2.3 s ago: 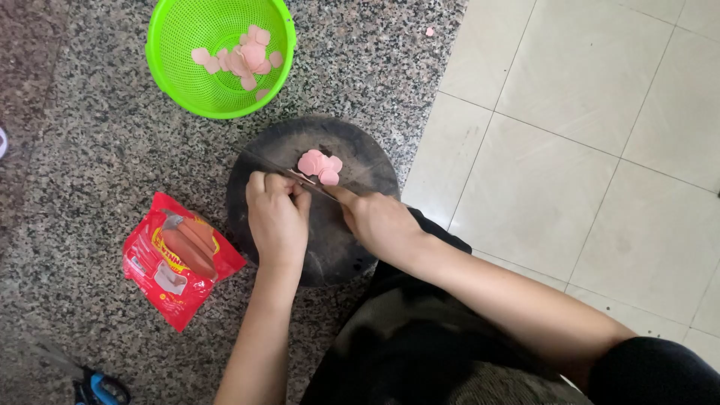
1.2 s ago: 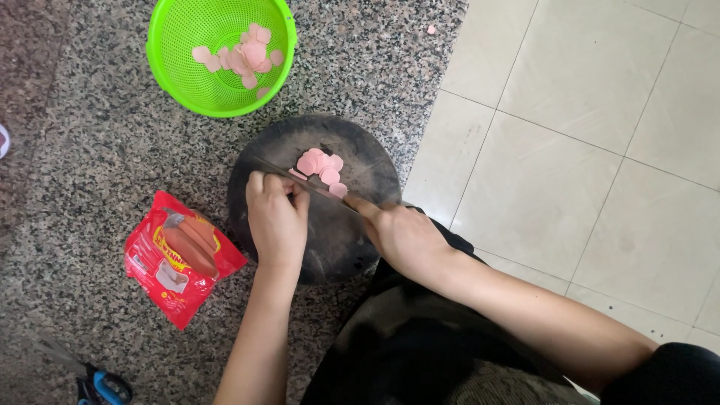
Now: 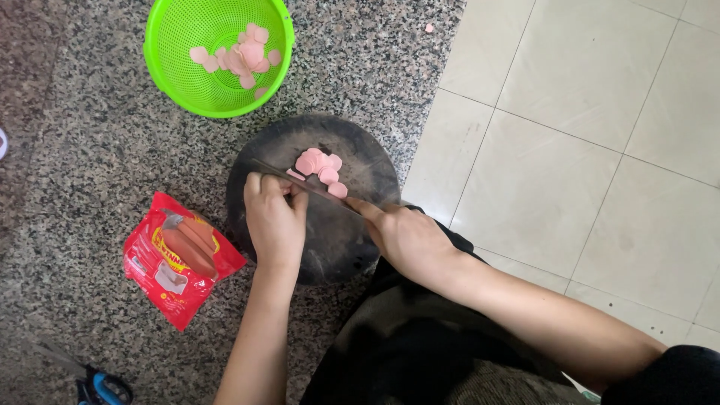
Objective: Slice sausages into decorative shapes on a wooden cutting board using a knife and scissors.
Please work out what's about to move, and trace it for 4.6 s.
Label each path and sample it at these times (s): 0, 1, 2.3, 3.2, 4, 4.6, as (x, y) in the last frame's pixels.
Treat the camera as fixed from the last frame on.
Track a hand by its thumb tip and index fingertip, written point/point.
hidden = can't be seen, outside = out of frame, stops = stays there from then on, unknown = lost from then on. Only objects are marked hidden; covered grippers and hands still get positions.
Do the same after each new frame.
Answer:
cleaver knife: (313, 188) (282, 175) (326, 219) (353, 134) stops
pink sausage piece: (290, 190) (287, 192) hidden (262, 230) (262, 230) (269, 231)
bunch of pink sausage slices: (319, 164) (319, 164) (319, 164) (327, 185) (224, 77) (224, 77)
left hand: (299, 189)/(287, 190) (295, 188)/(286, 190) (321, 201)/(306, 205) (342, 210)/(335, 168) (219, 47)/(202, 38) (284, 221)/(269, 198)
right hand: (369, 226)/(351, 194) (325, 198)/(313, 182) (356, 247)/(347, 217) (381, 182)/(395, 180) stops

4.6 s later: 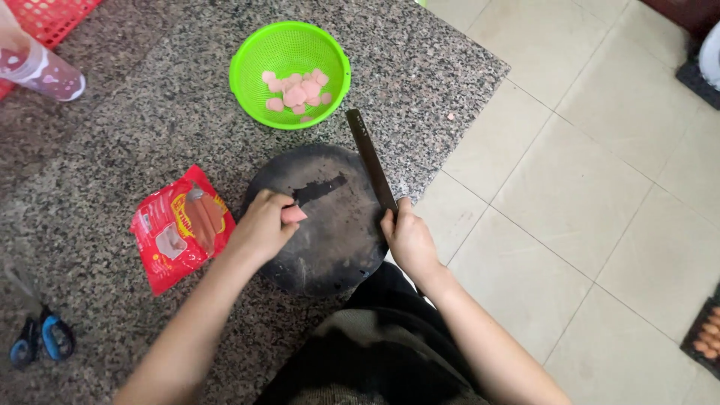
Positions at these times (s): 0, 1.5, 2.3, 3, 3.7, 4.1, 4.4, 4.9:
cleaver knife: (372, 164) (339, 181) (319, 202) (336, 197) (355, 191) (339, 194) (325, 196) (308, 203)
pink sausage piece: (292, 214) (310, 208) hidden hidden hidden hidden hidden hidden
left hand: (295, 223)/(289, 201) (320, 206)/(320, 204) (328, 213)/(324, 212) (329, 209)/(328, 211) stops
right hand: (388, 213)/(400, 212) (384, 194)/(366, 181) (385, 193)/(349, 188) (396, 196)/(367, 186) (416, 188)/(385, 181) (402, 191)/(369, 183) (388, 192)/(357, 186) (365, 198)/(333, 191)

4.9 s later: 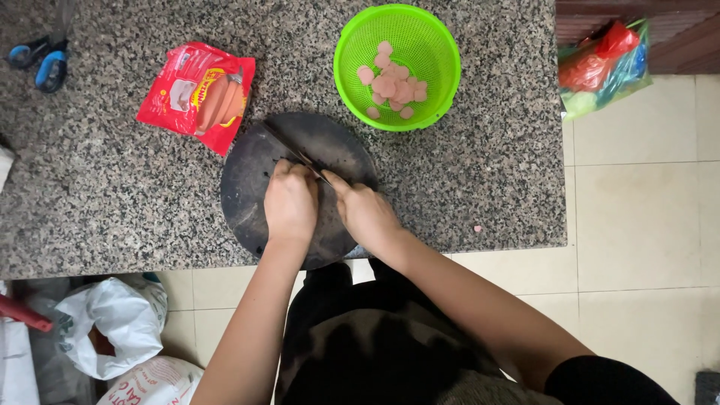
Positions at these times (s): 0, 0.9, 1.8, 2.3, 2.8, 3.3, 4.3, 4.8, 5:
cleaver knife: (298, 154) (321, 176) (323, 180) (329, 188) (300, 157) (318, 177) (297, 157) (324, 184) (327, 188)
right hand: (342, 201)/(327, 168) (365, 227)/(349, 191) (367, 230)/(351, 195) (371, 238)/(359, 206) (344, 208)/(330, 177) (364, 227)/(346, 191) (340, 208)/(326, 174) (367, 231)/(354, 199) (373, 238)/(360, 202)

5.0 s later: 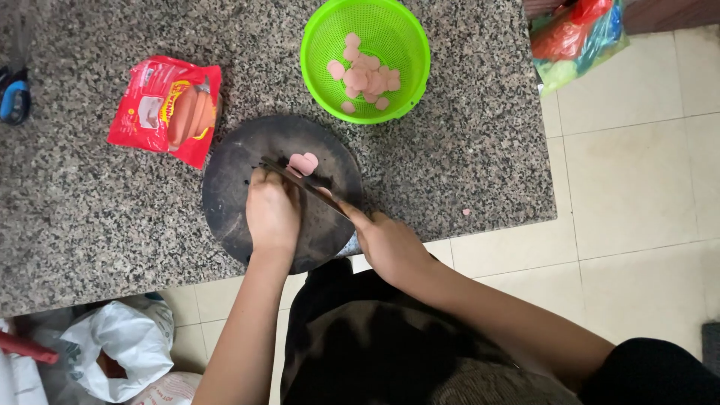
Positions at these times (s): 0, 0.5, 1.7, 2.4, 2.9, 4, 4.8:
cleaver knife: (308, 187) (289, 172) (297, 183) (269, 169) (280, 172) (315, 144) (341, 107)
small bunch of pink sausage slices: (304, 164) (304, 164) (304, 164) (304, 164) (304, 164) (293, 168) (294, 153)
left hand: (288, 180)/(284, 180) (290, 182)/(284, 184) (286, 182)/(281, 180) (284, 192)/(281, 190) (284, 191)/(283, 189) (300, 190)/(285, 187) (304, 166)/(279, 148)
right hand: (360, 231)/(343, 197) (343, 215)/(321, 185) (350, 225)/(330, 195) (322, 212)/(305, 183) (331, 212)/(311, 184) (371, 188)/(364, 152) (383, 163)/(390, 126)

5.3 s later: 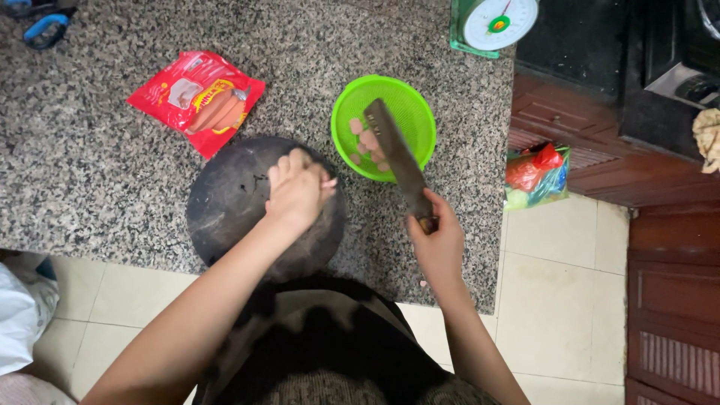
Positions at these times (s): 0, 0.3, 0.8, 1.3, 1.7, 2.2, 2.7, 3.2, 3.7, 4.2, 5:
cleaver knife: (397, 155) (441, 152) (370, 177) (293, 177) (287, 190) (299, 206) (305, 207) (300, 199) (281, 180) (276, 176) (289, 192)
pink sausage piece: hidden hidden (260, 203) (276, 183) (277, 185) hidden hidden hidden (277, 189) hidden hidden
small bunch of pink sausage slices: (327, 183) (367, 121) hidden hidden hidden hidden hidden hidden hidden hidden hidden
left hand: (332, 193)/(324, 182) (368, 142)/(364, 119) (261, 219)/(255, 192) (279, 193)/(271, 176) (272, 187)/(274, 185) (274, 185)/(274, 191) (276, 187)/(278, 189) (273, 193)/(280, 187) (273, 194)/(279, 186) (274, 194)/(274, 191) (274, 196)/(274, 193)
right hand: (409, 216)/(426, 191) (441, 214)/(462, 191) (390, 236)/(401, 210) (318, 229)/(318, 205) (318, 239)/(314, 211) (337, 258)/(330, 227) (342, 260)/(334, 230) (335, 249)/(329, 220) (318, 231)/(309, 205) (311, 229)/(305, 197) (325, 243)/(318, 215)

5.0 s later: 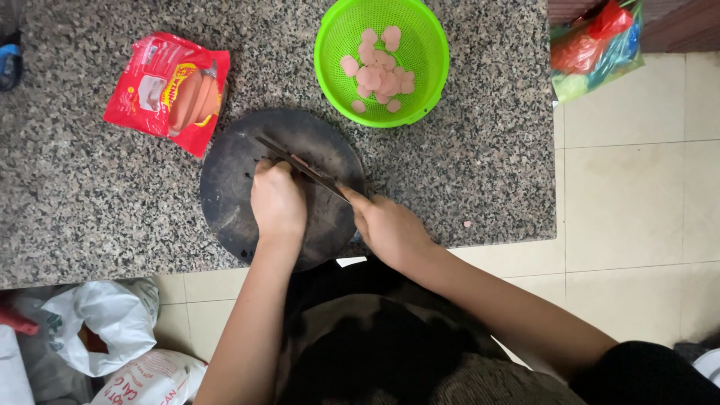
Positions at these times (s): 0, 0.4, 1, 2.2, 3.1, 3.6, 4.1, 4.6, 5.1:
cleaver knife: (305, 169) (283, 153) (309, 175) (279, 153) (296, 173) (304, 177) (303, 178) (280, 165) (270, 153)
left hand: (292, 176)/(292, 171) (292, 174)/(295, 164) (290, 169)/(289, 170) (289, 172)/(292, 164) (299, 169)/(283, 159) (279, 168)/(286, 162) (279, 171)/(282, 168) (279, 178)/(292, 167) (283, 176)/(284, 169)
right hand: (358, 214)/(343, 185) (333, 196)/(317, 167) (360, 221)/(345, 191) (327, 195)/(312, 167) (341, 212)/(324, 184) (350, 219)/(340, 191) (350, 222)/(335, 190) (335, 211)/(320, 181) (319, 195)/(302, 163)

